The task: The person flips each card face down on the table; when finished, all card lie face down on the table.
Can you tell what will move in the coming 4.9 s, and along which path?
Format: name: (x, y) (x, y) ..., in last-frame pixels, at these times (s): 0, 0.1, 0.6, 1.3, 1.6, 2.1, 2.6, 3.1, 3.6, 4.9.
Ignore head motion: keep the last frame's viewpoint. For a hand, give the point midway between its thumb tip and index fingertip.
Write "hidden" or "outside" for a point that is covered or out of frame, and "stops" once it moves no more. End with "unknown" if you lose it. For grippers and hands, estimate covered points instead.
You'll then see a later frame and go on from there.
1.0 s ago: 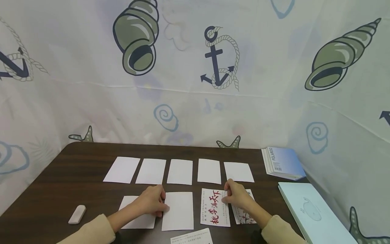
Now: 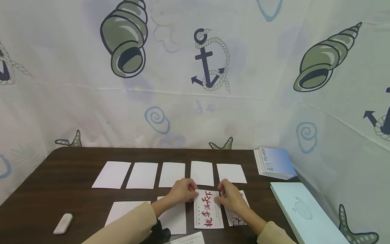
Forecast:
white card with red calligraphy: (208, 209) (208, 209) (209, 209) (209, 195) (206, 203) (208, 210) stops
left hand: (192, 192) (192, 192) (196, 188) (193, 199) (190, 203) (190, 211) (189, 211) (189, 211) (202, 197) (222, 186)
right hand: (211, 194) (207, 195) (195, 202) (214, 189) (212, 199) (213, 207) (217, 200) (236, 193) (236, 194) (224, 200)

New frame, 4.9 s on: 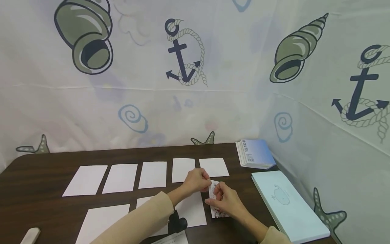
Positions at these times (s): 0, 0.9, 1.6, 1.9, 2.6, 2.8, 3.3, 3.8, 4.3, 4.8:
white card with pink blossom print: (218, 199) (223, 189) (226, 200) stops
wide white card with red calligraphy: (174, 240) (174, 240) (174, 240) (174, 240) (174, 240) (174, 240) outside outside outside outside
left hand: (204, 182) (206, 190) (206, 201) (207, 203) (184, 206) (159, 226) outside outside (143, 241) (152, 242)
right hand: (206, 196) (227, 185) (230, 197) (230, 198) (194, 208) (181, 223) (176, 234) (175, 234) outside outside

